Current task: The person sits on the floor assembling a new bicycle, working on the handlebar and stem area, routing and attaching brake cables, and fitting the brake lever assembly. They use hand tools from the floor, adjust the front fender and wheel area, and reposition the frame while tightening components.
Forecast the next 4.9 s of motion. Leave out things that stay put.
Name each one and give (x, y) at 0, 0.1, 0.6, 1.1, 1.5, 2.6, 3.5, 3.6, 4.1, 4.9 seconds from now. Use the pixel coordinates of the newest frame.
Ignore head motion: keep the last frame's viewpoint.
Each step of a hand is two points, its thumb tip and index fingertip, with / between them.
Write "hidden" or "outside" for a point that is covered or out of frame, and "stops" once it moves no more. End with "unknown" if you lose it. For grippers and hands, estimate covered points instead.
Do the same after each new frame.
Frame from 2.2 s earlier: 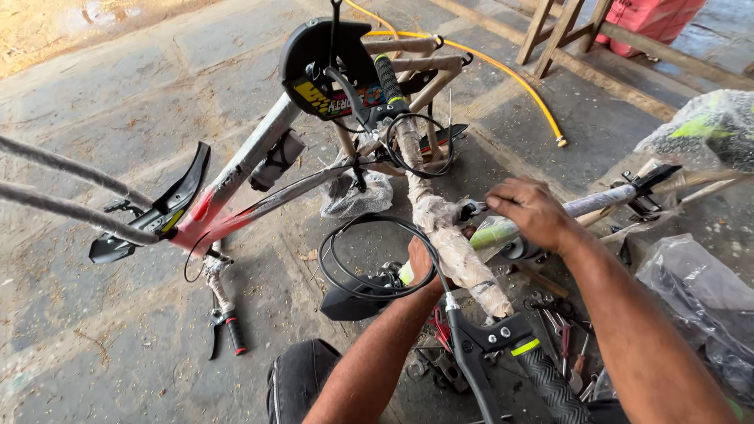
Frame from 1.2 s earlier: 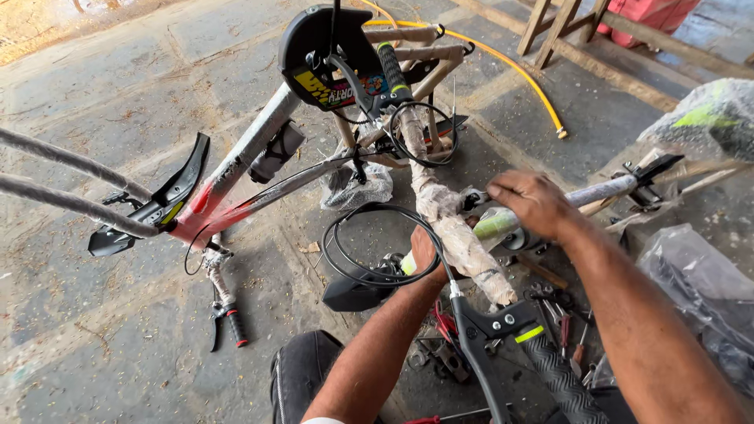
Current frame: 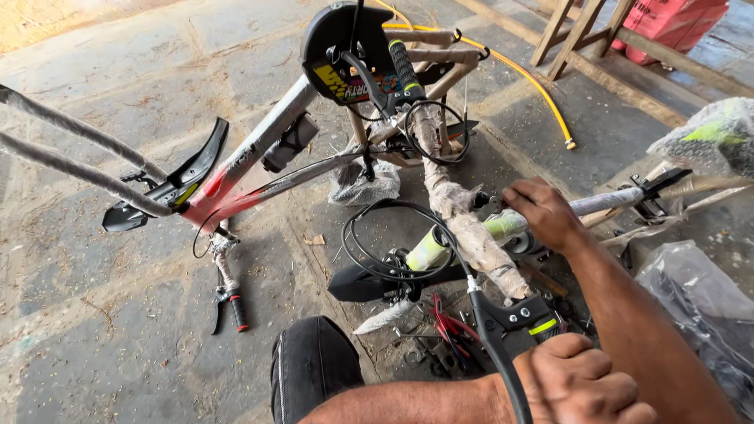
small metal hex key: (496, 198) (494, 195) (491, 208) (490, 210) (490, 212) (503, 208) (500, 208) (496, 200) (495, 209) (498, 215)
left hand: (611, 422)/(607, 415) (608, 415)/(608, 411) (598, 394)/(609, 400) (606, 412)/(611, 412) (604, 418)/(605, 421) outside outside outside outside outside
right hand: (507, 196)/(508, 203) (502, 186)/(504, 196) (507, 214)/(508, 228) (506, 213)/(503, 227) (495, 213)/(501, 225) (511, 203)/(513, 208) (506, 205)/(508, 209) (504, 195)/(502, 194) (500, 212)/(504, 223) (503, 220)/(508, 226)

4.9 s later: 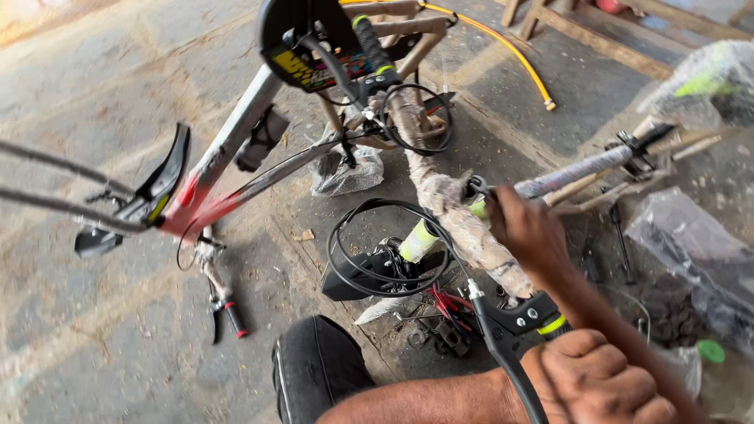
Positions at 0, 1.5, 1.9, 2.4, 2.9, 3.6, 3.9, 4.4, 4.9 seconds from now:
small metal hex key: (484, 191) (500, 188) (491, 191) (503, 187) (483, 178) (485, 184) (485, 179) stops
left hand: (636, 420)/(629, 416) (647, 414)/(636, 410) (628, 399)/(629, 403) (635, 403)/(634, 404) (624, 407)/(630, 405) (620, 396)/(622, 397) (618, 408)/(623, 408) (638, 406)/(640, 405) (640, 408)/(642, 401)
right hand: (490, 196)/(495, 200) (510, 188)/(508, 200) (506, 194)/(507, 210) (508, 186)/(509, 200) (484, 156)/(491, 170) (495, 178)/(499, 190) (486, 168)/(487, 172) (492, 169)/(493, 168) (489, 172)/(490, 174)

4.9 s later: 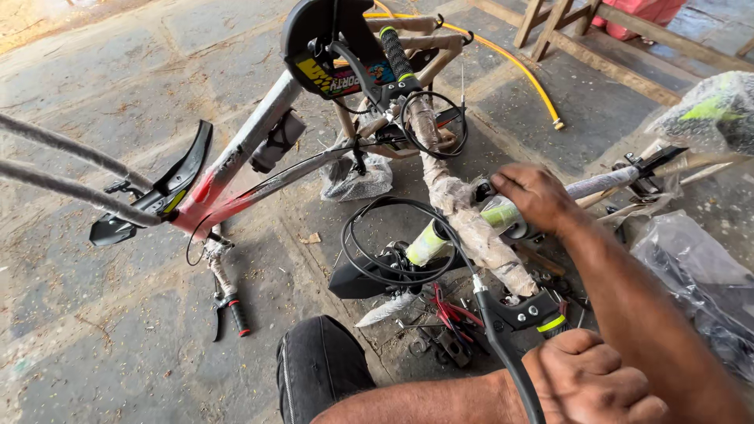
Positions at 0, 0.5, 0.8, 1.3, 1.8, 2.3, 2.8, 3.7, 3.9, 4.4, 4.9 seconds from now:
left hand: (626, 415)/(628, 409) (631, 413)/(629, 411) (623, 405)/(625, 405) (613, 396)/(622, 398) (607, 405)/(604, 402) (611, 411)/(613, 409) (624, 405)/(626, 405) (623, 394)/(633, 398) (619, 400)/(619, 402) (611, 402)/(621, 402) (603, 392)/(613, 394)
right hand: (490, 181)/(492, 184) (499, 187)/(505, 193) (497, 180)/(499, 175) (493, 181)/(495, 183) (486, 182)/(496, 191) (507, 194)/(507, 205) (504, 211)/(507, 208) (516, 209)/(509, 217) (498, 181)/(503, 184) (493, 183)/(495, 190) (514, 190)/(512, 200)

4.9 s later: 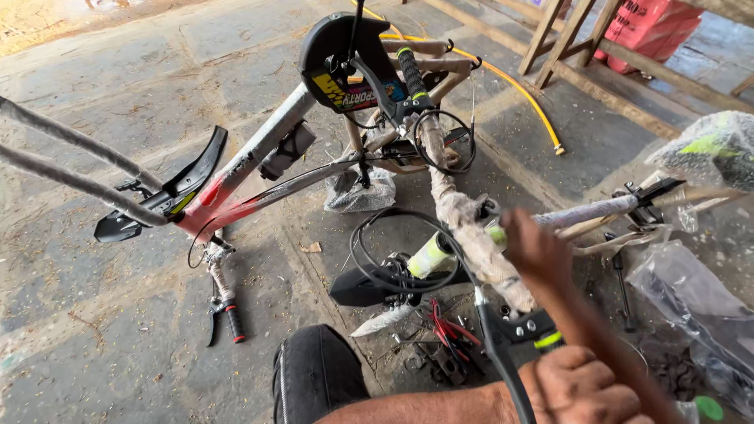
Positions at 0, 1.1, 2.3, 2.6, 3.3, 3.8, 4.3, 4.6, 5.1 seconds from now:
left hand: (598, 419)/(608, 422) (596, 420)/(600, 422) outside outside outside outside outside outside outside
right hand: (515, 212)/(513, 222) (510, 209)/(500, 208) (496, 211)/(499, 216) (503, 198)/(507, 202) (512, 223)/(514, 236) (510, 233)/(516, 239) (513, 231)/(511, 235) (490, 218)/(494, 220) (508, 227)/(511, 236)

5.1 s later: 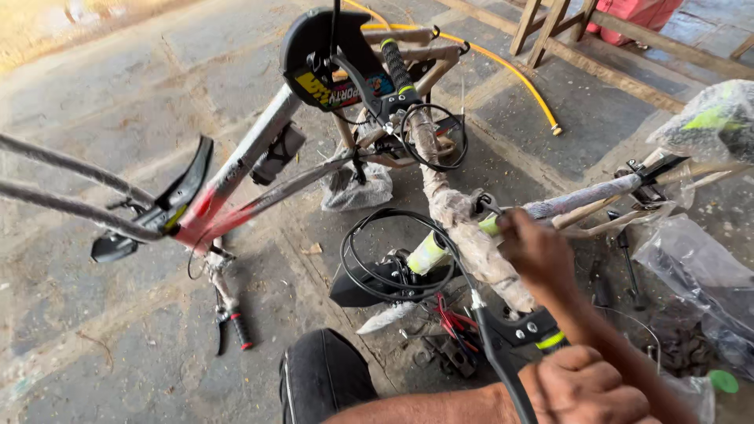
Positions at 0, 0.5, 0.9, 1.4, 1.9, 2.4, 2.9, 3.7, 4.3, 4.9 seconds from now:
small metal hex key: (494, 210) (502, 210) (504, 211) (508, 210) (494, 196) (490, 186) (494, 200) (493, 211) (497, 217) (491, 215)
wrapped bicycle handlebar with black and green grips: (451, 211) (453, 214) (456, 215) (458, 217) (454, 211) (447, 203) (453, 218) (460, 226) (460, 224) (457, 219)
left hand: (624, 423)/(640, 419) (634, 423)/outside (625, 416)/(637, 423) outside (626, 418)/(633, 421) (612, 405)/(623, 410) outside (623, 420)/outside outside outside
right hand: (509, 214)/(514, 223) (514, 215)/(515, 225) (513, 217)/(518, 219) (523, 215)/(523, 218) (491, 201)/(492, 187) (494, 176)/(498, 177) (497, 192)/(501, 196) (495, 209)/(500, 211) (505, 218)/(513, 233) (495, 218)/(503, 212)

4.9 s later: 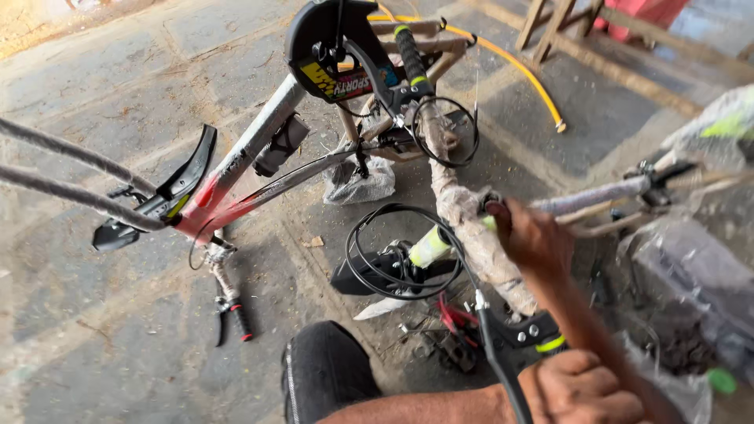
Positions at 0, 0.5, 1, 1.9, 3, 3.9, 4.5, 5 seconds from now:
small metal hex key: (492, 205) (491, 193) (503, 195) (500, 193) (489, 186) (483, 187) hidden hidden
left hand: (603, 419)/(619, 418) (609, 413)/(611, 419) outside outside/(636, 420) (586, 383)/(586, 387) (594, 391)/(613, 390) (639, 374)/(653, 372) (559, 394)/(568, 388)
right hand: (497, 207)/(505, 202) (498, 191)/(499, 188) (511, 194)/(511, 208) (511, 187)/(513, 194) (495, 175)/(495, 176) (487, 192)/(491, 182) (618, 333)/(616, 332) (520, 172)/(508, 178)

